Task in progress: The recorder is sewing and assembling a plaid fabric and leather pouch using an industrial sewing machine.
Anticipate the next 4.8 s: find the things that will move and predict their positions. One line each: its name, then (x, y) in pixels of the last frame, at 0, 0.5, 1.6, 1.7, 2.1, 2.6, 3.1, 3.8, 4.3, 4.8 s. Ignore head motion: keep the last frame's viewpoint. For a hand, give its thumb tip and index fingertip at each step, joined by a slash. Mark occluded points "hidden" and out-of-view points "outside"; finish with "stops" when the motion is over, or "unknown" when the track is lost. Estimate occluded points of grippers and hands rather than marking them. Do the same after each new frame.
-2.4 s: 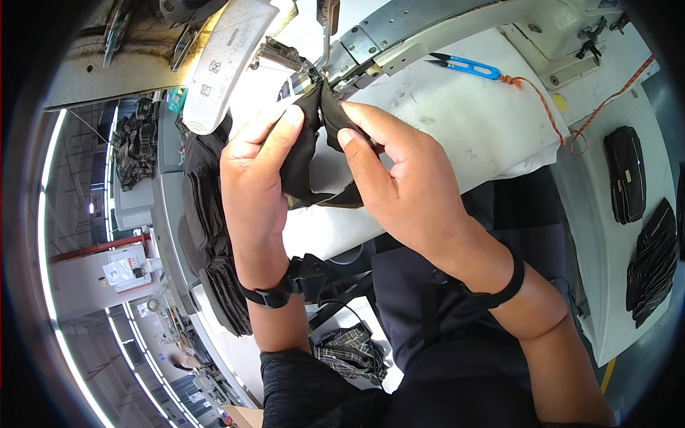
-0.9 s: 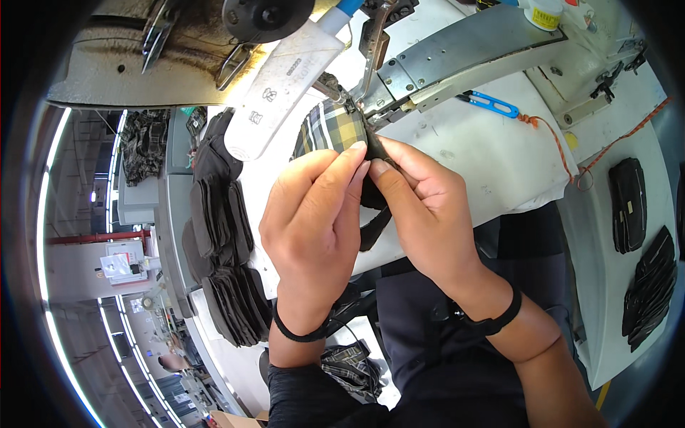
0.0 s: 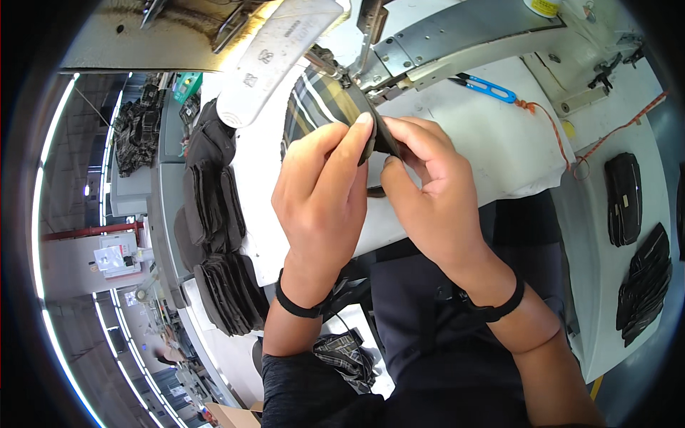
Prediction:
plaid fabric pouch: (326, 116) (331, 122) (357, 158) (354, 158) (346, 116) (351, 135) (344, 116) (328, 96) (332, 127) (346, 182)
left hand: (357, 152)/(364, 122) (365, 163)/(372, 140) (345, 129)/(357, 108) (346, 122)/(354, 99) (334, 134)/(327, 102) (322, 134)/(346, 106) (325, 122)/(345, 97) (356, 118)/(351, 105) (381, 170)/(378, 141) (322, 222)/(327, 201)
right hand: (390, 159)/(381, 119) (386, 169)/(382, 132) (374, 131)/(366, 102) (373, 118)/(366, 102) (355, 136)/(371, 105) (369, 134)/(366, 115) (368, 118)/(368, 115) (373, 110)/(359, 125) (372, 127)/(370, 128) (368, 148)/(358, 166)

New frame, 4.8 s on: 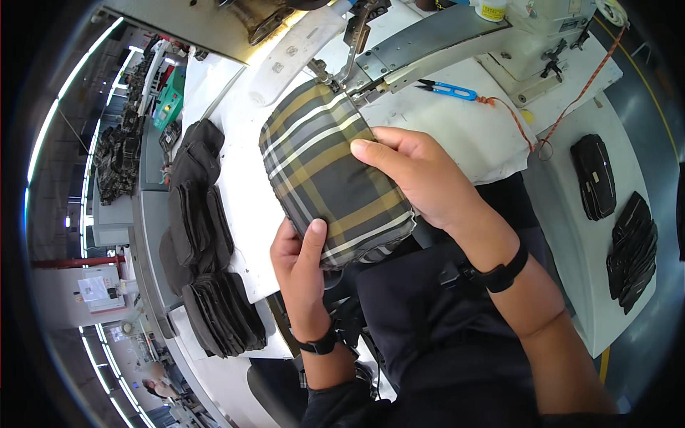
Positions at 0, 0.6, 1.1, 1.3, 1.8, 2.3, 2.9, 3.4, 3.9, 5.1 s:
plaid fabric pouch: (336, 177) (333, 178) (334, 177) (339, 180) (333, 163) (311, 143) (317, 113) (321, 132) (299, 187) (351, 208)
blue thread snips: (448, 90) (448, 90) (448, 90) (448, 90) (448, 90) (448, 90) (442, 103) (437, 113) (345, 164) (449, 114)
left hand: (315, 217)/(317, 201) (316, 228)/(317, 210) (317, 229)/(317, 208) (320, 237)/(320, 212) (312, 205)/(314, 185) (291, 167)/(301, 153) (291, 134)/(296, 123) (299, 157)/(298, 143) (293, 224)/(280, 208) (305, 230)/(313, 219)
right hand: (356, 142)/(346, 159) (372, 155)/(367, 161) (381, 171)/(372, 158) (391, 187)/(386, 185) (376, 150)/(370, 151) (359, 115)/(351, 118) (456, 105)/(444, 86) (430, 117)/(431, 111) (348, 173)/(354, 172) (447, 117)/(445, 101)

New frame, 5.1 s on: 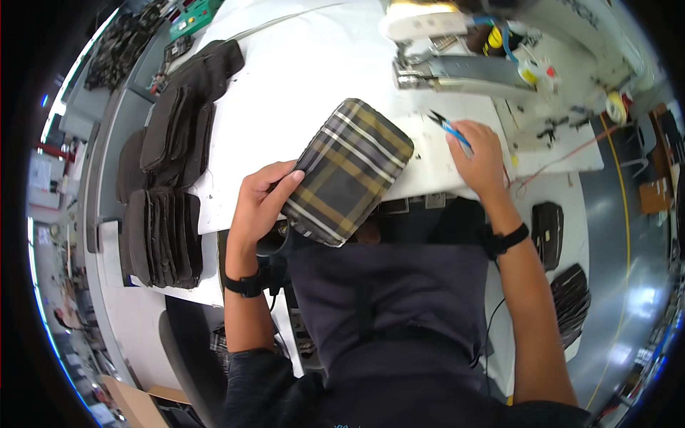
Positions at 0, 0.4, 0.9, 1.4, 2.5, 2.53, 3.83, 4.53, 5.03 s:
plaid fabric pouch: (347, 171) (366, 227) (372, 251) (369, 277) (329, 176) (329, 177) (332, 184) (332, 186) (335, 179)
left hand: (297, 174)/(306, 168) (312, 217)/(317, 210) (319, 222)/(329, 220) (343, 234)/(362, 247) (351, 235)/(354, 210) (350, 238)/(352, 210) (276, 233)/(275, 211) (278, 239)/(273, 217) (278, 232)/(273, 209)
right hand: (450, 134)/(454, 121) (411, 168)/(399, 160) (417, 192)/(405, 182) (414, 207)/(408, 198) (386, 180)/(404, 165) (390, 180)/(407, 168) (405, 165)/(417, 182) (408, 171)/(412, 165) (419, 171)/(422, 167)

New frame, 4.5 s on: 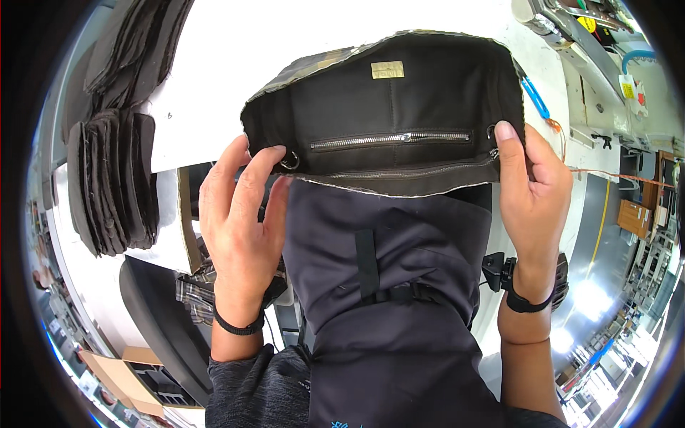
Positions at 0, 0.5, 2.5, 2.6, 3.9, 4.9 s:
plaid fabric pouch: (385, 116) (399, 108) (399, 100) (399, 101) (428, 53) (395, 81)
left hand: (274, 182)/(273, 150) (279, 174)/(280, 140) (295, 165)/(279, 109) (297, 168)/(278, 108) (486, 110)/(452, 102) (253, 111)/(330, 53)
right hand: (501, 131)/(500, 122) (515, 137)/(509, 129) (505, 130)/(491, 121) (501, 130)/(489, 116) (479, 227)/(478, 208) (445, 228)/(446, 204)

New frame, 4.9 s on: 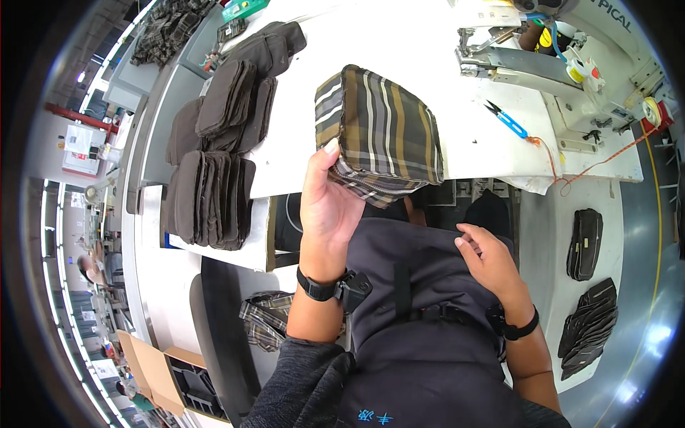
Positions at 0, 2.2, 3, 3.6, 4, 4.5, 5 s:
plaid fabric pouch: (377, 134) (397, 155) (397, 156) (408, 145) (409, 155) (394, 166) (394, 166)
left hand: (319, 149)/(349, 126) (326, 164)/(361, 137) (330, 166)/(360, 137) (431, 198)/(424, 193) (424, 217)/(436, 198) (404, 218)/(413, 201) (402, 219)/(413, 201)
right hand: (460, 243)/(462, 227) (454, 262)/(456, 249) (454, 263)/(456, 249) (449, 227)/(448, 213) (442, 208)/(439, 193) stops

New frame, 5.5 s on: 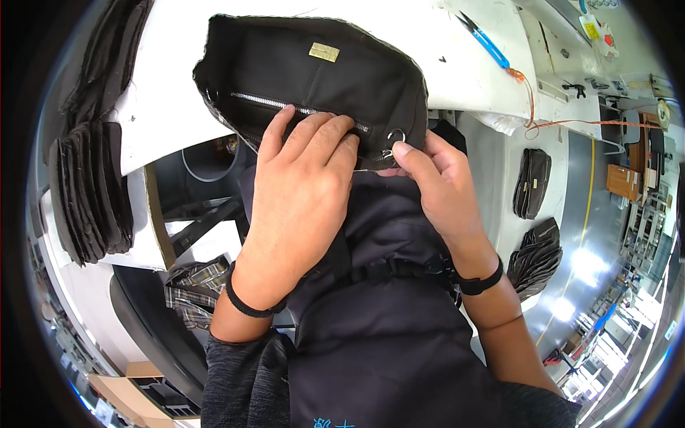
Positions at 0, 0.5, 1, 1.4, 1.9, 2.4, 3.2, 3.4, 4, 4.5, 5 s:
plaid fabric pouch: (314, 89) (314, 88) (305, 71) (438, 165) (441, 183) (413, 184) (397, 211) (397, 215) (395, 239) stops
left hand: (332, 169)/(351, 139) (336, 170)/(352, 140) (398, 159)/(402, 110) (203, 96)/(312, 31) (332, 127)/(407, 110) (395, 196)/(423, 161) (365, 202)/(377, 161) (373, 206)/(386, 171) (375, 193)/(384, 182) (365, 175)/(379, 174) (364, 172)/(375, 179)
right hand: (396, 146)/(382, 134) (398, 145)/(382, 133) (426, 167)/(417, 104) (539, 146)/(564, 92) (495, 158)/(523, 98) (476, 140)/(480, 104) (446, 178)/(446, 170) (442, 185)/(441, 179) (444, 192)/(439, 186) stops

